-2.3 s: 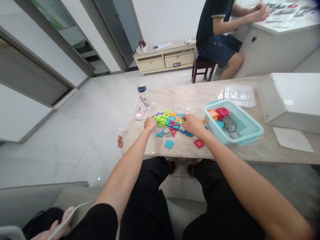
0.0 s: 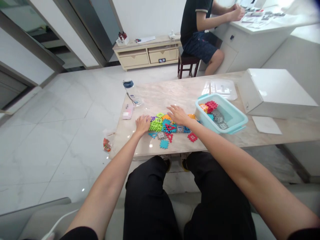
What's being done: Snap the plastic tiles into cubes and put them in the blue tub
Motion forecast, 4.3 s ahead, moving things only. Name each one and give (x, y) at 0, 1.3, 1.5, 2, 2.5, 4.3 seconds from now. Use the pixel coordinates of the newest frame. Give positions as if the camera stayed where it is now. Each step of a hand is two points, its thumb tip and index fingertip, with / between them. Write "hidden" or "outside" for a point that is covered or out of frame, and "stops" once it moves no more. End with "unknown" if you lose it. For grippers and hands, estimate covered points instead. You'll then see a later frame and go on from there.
left hand: (150, 118)/(150, 117) (172, 128)/(170, 129) (170, 130)/(168, 130) (166, 130)/(165, 131) (166, 131)/(166, 132) (175, 123)/(177, 122)
right hand: (168, 113)/(167, 108) (192, 127)/(189, 121) (192, 126)/(189, 122) (192, 127)/(188, 120) (192, 126)/(188, 120) (171, 131)/(165, 124)

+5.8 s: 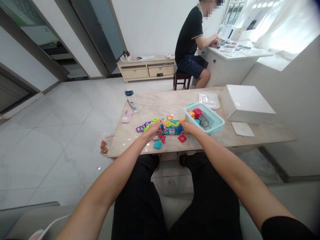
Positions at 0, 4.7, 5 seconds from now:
stack of dark blue tiles: (162, 127) hidden (159, 117)
right hand: (183, 134)/(180, 126) (203, 116)/(193, 115) (162, 130)/(155, 111)

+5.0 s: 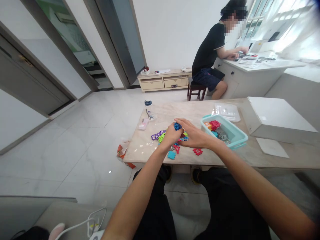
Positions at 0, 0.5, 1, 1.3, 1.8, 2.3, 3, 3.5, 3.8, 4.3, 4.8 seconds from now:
stack of dark blue tiles: (178, 126) (185, 131) (181, 134) (179, 134) (182, 133) (182, 133) (183, 135) (180, 133) (182, 133) (175, 130) (173, 132)
left hand: (188, 127)/(185, 125) (189, 131)/(190, 131) (183, 132)/(184, 132) (184, 131)/(184, 132) (182, 129)/(186, 130) (183, 132)/(184, 132) (184, 131)/(184, 133) (185, 132)/(183, 135) (187, 133)/(186, 134) (180, 127)/(177, 127) (180, 129)/(177, 129)
right hand: (180, 139)/(174, 120) (181, 137)/(178, 127) (177, 140)/(174, 129) (177, 140)/(176, 130) (178, 138)/(177, 131) (178, 141)/(176, 127) (184, 138)/(182, 129) (180, 139)/(178, 128) (180, 140)/(180, 129) (193, 144)/(192, 139) (193, 146)/(191, 140)

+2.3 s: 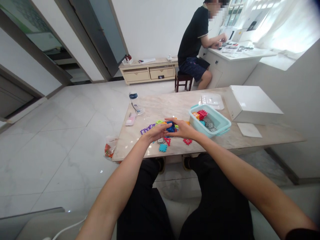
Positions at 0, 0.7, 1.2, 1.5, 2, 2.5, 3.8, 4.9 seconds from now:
stack of dark blue tiles: (171, 127) (172, 128) (169, 126) (171, 127) (163, 124) (162, 126) (173, 126) (173, 126)
left hand: (171, 125)/(173, 126) (172, 125)/(172, 126) (173, 126)/(172, 128) (175, 126)/(175, 127) (168, 121)/(165, 121) (168, 123)/(165, 123) (178, 131)/(177, 121) (179, 132)/(178, 120)
right hand: (167, 135)/(164, 121) (173, 131)/(170, 123) (169, 132)/(167, 122) (169, 134)/(168, 123) (182, 136)/(181, 131) (182, 137)/(180, 132) (174, 123)/(172, 126) (172, 125)/(171, 127)

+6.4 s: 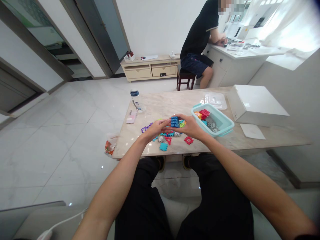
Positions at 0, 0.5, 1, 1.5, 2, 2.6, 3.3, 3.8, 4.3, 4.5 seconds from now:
stack of dark blue tiles: (175, 122) (170, 123) (174, 123) (215, 118) (205, 119) (203, 119) (204, 122) stops
grey square tile with white centre: (178, 131) (178, 131) (178, 131) (178, 131) (178, 131) (178, 131) (177, 132) (180, 132) (172, 134) (176, 139)
left hand: (171, 120)/(174, 124) (173, 123)/(174, 125) (175, 121)/(177, 123) (177, 117)/(178, 120) (178, 120)/(178, 123) (159, 113)/(159, 113) (161, 124)/(161, 123) (162, 131)/(163, 130) unknown
right hand: (171, 129)/(171, 119) (168, 132)/(167, 117) (170, 131)/(170, 118) (213, 124)/(214, 117) (204, 124)/(207, 120) (203, 123)/(205, 120) (177, 138)/(177, 130) (181, 135)/(182, 131) (169, 138)/(173, 139) (175, 144)/(179, 142)

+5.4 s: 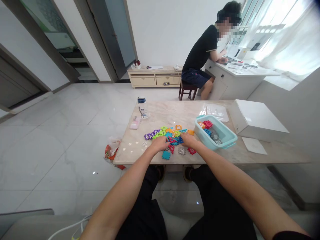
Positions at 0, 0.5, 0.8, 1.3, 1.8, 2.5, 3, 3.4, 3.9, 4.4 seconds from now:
dark blue square frame tile: (179, 140) (177, 137) (175, 137) (168, 136) (166, 136) (162, 130) (162, 132) (165, 126) (164, 129) (165, 134)
left hand: (169, 143)/(168, 145) (172, 138)/(171, 141) (177, 140)/(174, 144) (168, 138)/(167, 140) (165, 138)/(164, 140) (163, 131)/(162, 130) (161, 132)/(161, 132) (164, 127)/(164, 127) (164, 130)/(164, 130) (165, 134)/(165, 134)
right hand: (183, 143)/(181, 138) (178, 141)/(179, 136) (174, 144)/(174, 138) (179, 143)/(177, 139) (180, 142)/(179, 138) (180, 143)/(179, 138) (173, 142)/(172, 139) (184, 137)/(184, 136) (173, 145)/(174, 140) (177, 132)/(176, 133)

